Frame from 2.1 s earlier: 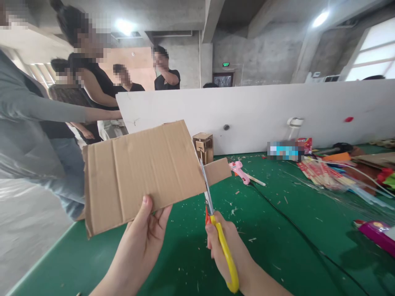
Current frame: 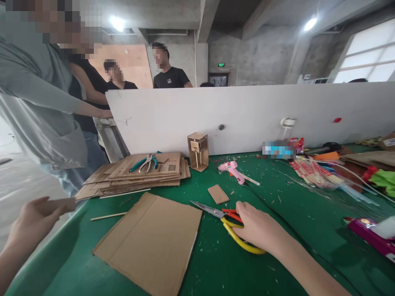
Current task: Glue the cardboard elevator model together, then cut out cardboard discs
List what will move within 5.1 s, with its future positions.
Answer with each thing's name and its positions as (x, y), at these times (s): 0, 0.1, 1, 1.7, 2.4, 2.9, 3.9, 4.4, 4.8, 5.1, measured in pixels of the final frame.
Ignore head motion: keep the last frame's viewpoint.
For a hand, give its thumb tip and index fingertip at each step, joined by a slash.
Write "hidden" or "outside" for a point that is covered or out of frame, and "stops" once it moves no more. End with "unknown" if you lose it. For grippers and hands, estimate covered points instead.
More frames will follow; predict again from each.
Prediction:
small cardboard piece: (218, 194) (218, 194) (216, 190) (213, 188) (212, 190) (211, 185) (210, 175) (212, 174) (207, 181) (213, 179)
small cardboard piece: hidden (65, 196) (171, 175) (169, 162) (172, 154) (180, 144) (186, 183) (158, 177) (172, 164) (180, 157)
small cardboard piece: (162, 159) (162, 159) hidden hidden hidden hidden (177, 169) (172, 157) (169, 152) (167, 153)
right hand: (237, 225)/(238, 219) (238, 222)/(239, 215) (223, 201)/(225, 197) (219, 194)/(216, 189) (218, 194)/(211, 186) (214, 192)/(209, 178) (198, 178)/(198, 171) (204, 174)/(200, 172) (198, 180)/(196, 178) (209, 168)/(202, 167)

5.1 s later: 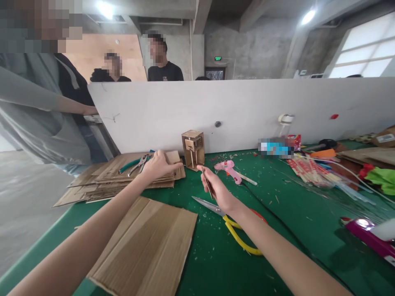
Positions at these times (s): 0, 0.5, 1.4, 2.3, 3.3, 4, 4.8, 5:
yellow and red scissors: (226, 218) (226, 218) (226, 218) (226, 221) (222, 200) (211, 208) stops
small cardboard piece: (208, 183) (196, 197) (189, 191) (175, 185) (160, 170) (161, 166) (177, 172) (178, 173)
small cardboard piece: (173, 157) (175, 178) (170, 225) stops
left hand: (179, 164)/(165, 158) (177, 181)/(173, 171) (182, 194)/(183, 181) (177, 186)/(169, 182) (162, 174)/(156, 176) (162, 174)/(158, 179) (174, 180)/(169, 186) (175, 181)/(171, 187)
right hand: (203, 171)/(196, 169) (195, 196)/(189, 185) (193, 191)/(188, 175) (218, 207)/(221, 208) (222, 206)/(232, 205) (204, 216)/(214, 218) (203, 220)/(212, 218) (203, 220)/(212, 218)

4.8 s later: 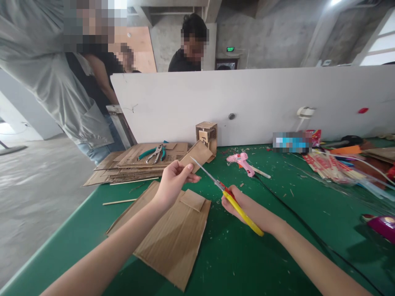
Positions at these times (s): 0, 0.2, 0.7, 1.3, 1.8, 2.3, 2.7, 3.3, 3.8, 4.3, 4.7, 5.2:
small cardboard piece: (196, 157) (197, 158) (199, 158) (200, 158) (200, 163) (203, 168) (203, 169) (203, 170) (201, 169) stops
left hand: (195, 163)/(189, 170) (195, 165)/(190, 171) (198, 166)/(191, 172) (199, 167)/(191, 174) (205, 171)/(191, 170) (213, 178)/(206, 174) (213, 178)/(206, 176) (210, 178)/(206, 176) (208, 169)/(205, 174) (206, 171)/(202, 176) (205, 171)/(199, 178) (203, 174)/(195, 181)
right hand: (220, 202)/(227, 202) (220, 203)/(227, 202) (220, 201)/(228, 203) (221, 203)/(230, 203) (226, 195)/(225, 201) (221, 197)/(227, 203) (220, 197)/(227, 204) (222, 197)/(228, 205) (219, 201)/(224, 205) stops

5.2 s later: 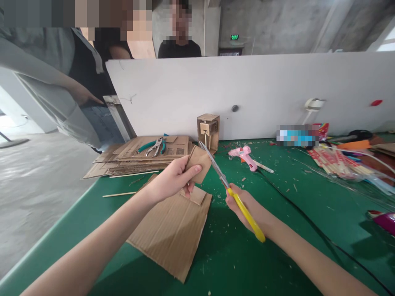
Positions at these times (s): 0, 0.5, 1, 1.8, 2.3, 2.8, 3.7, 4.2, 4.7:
yellow and red scissors: (230, 191) (231, 192) (230, 193) (232, 177) (228, 174) (229, 177) (229, 181) stops
small cardboard piece: (199, 164) (199, 166) (196, 169) (207, 148) (202, 145) (203, 149) (200, 151) (203, 146) (202, 147)
left hand: (204, 168)/(196, 175) (203, 170)/(194, 177) (200, 174)/(191, 180) (214, 147)/(214, 148) (213, 145)/(213, 148) (213, 150)/(211, 155) (208, 154)/(202, 163) (221, 150)/(215, 155) (219, 153)/(211, 159)
right hand: (222, 196)/(229, 201) (221, 199)/(228, 200) (222, 202)/(229, 202) (226, 178)/(230, 189) (221, 175)/(226, 185) (223, 179)/(225, 187) (221, 183)/(227, 193) (221, 184)/(226, 190) (221, 185)/(229, 192)

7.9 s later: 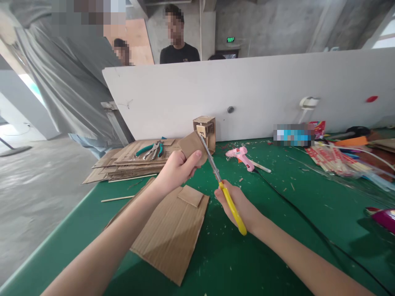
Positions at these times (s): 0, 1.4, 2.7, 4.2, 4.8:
left hand: (201, 152)/(193, 173) (205, 151)/(201, 166) (199, 154)/(190, 169) (204, 149)/(196, 169) (205, 151)/(196, 169)
right hand: (213, 188)/(220, 195) (212, 191)/(213, 198) (213, 193)/(215, 203) stops

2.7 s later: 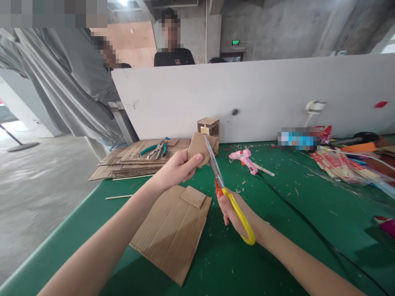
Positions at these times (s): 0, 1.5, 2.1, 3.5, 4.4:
small cardboard piece: (200, 149) (204, 148) (205, 150) (201, 154) (207, 153)
left hand: (204, 155)/(195, 169) (209, 151)/(201, 170) (210, 152)/(200, 170) (202, 158)/(182, 180) (210, 152)/(203, 168)

